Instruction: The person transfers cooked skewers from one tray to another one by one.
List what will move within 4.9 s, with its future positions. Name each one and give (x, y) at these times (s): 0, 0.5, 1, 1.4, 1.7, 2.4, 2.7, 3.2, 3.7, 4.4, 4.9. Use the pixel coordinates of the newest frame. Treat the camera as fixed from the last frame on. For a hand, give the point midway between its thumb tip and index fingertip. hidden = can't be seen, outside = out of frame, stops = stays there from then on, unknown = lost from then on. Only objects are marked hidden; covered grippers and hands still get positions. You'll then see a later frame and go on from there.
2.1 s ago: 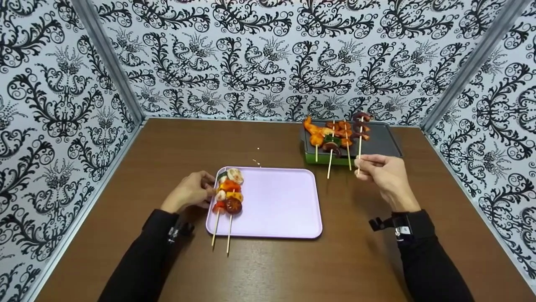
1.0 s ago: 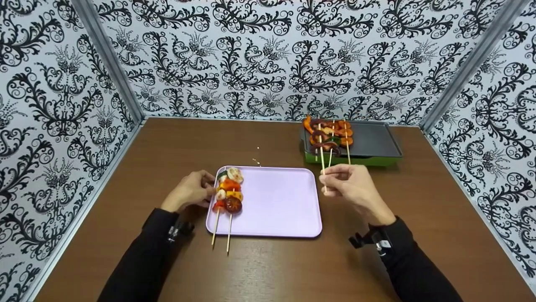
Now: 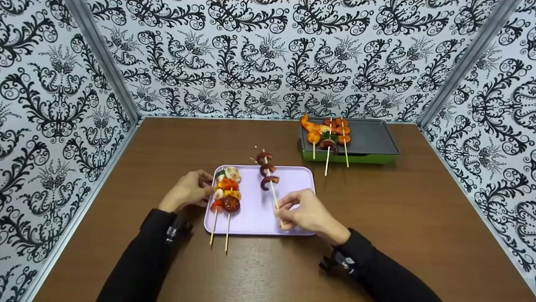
skewer of dark curved sausage pieces: (271, 180) (255, 192) (248, 196) (247, 195) (245, 194) (250, 197) stops
right hand: (278, 215) (262, 227) (255, 230) (250, 229) (248, 228) (250, 232) (251, 237) (250, 237) (255, 227) (265, 206) (270, 195)

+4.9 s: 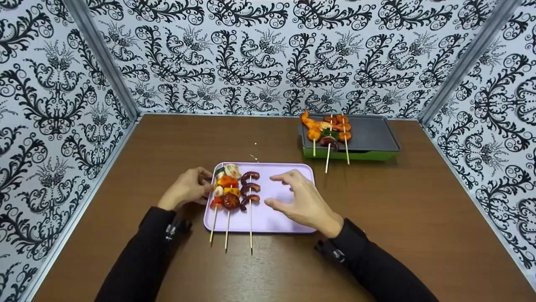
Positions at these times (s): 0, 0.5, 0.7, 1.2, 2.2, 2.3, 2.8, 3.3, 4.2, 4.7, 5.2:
right hand: (270, 193) (280, 184) (287, 177) (311, 160) (346, 148) (348, 148) (350, 152) (350, 157) stops

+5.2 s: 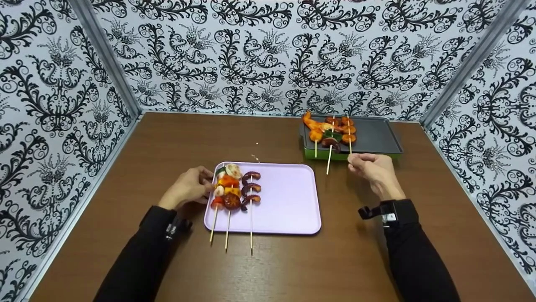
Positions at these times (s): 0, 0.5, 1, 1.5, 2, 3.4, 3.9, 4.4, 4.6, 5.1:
skewer of three round orange-brown slices: (349, 138) (351, 136) (348, 132) (336, 133) (323, 138) (290, 168) (280, 182) (274, 193) (272, 197) (269, 200)
right hand: (352, 159) (353, 158) (349, 156) (337, 160) (325, 166) (295, 201) (286, 215) (280, 227) (279, 231) (276, 235)

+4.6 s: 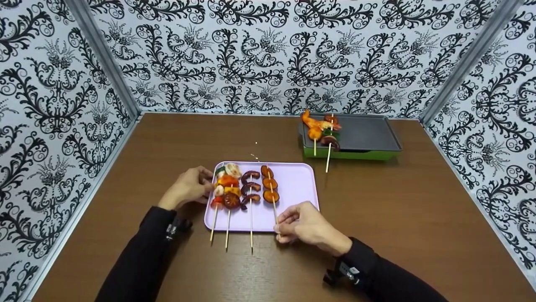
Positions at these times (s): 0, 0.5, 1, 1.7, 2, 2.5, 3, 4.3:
right hand: (279, 229) (276, 233) (273, 233) (272, 234) (273, 233) (275, 228) (281, 213) (306, 180)

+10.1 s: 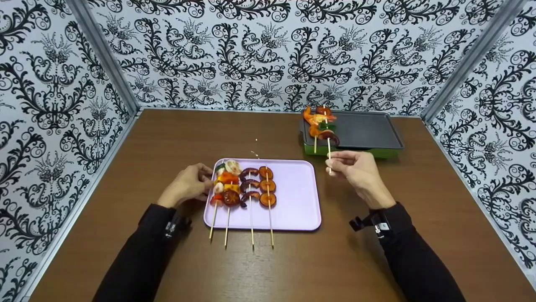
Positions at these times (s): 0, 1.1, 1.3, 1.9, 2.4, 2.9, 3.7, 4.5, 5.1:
skewer with shrimp, green pepper and sausage: (327, 134) (306, 154) (303, 161) (296, 179) (291, 190) (287, 196) (283, 199) stops
right hand: (330, 161) (311, 185) (309, 192) (303, 210) (299, 220) (296, 227) (288, 231) (289, 226) (299, 210)

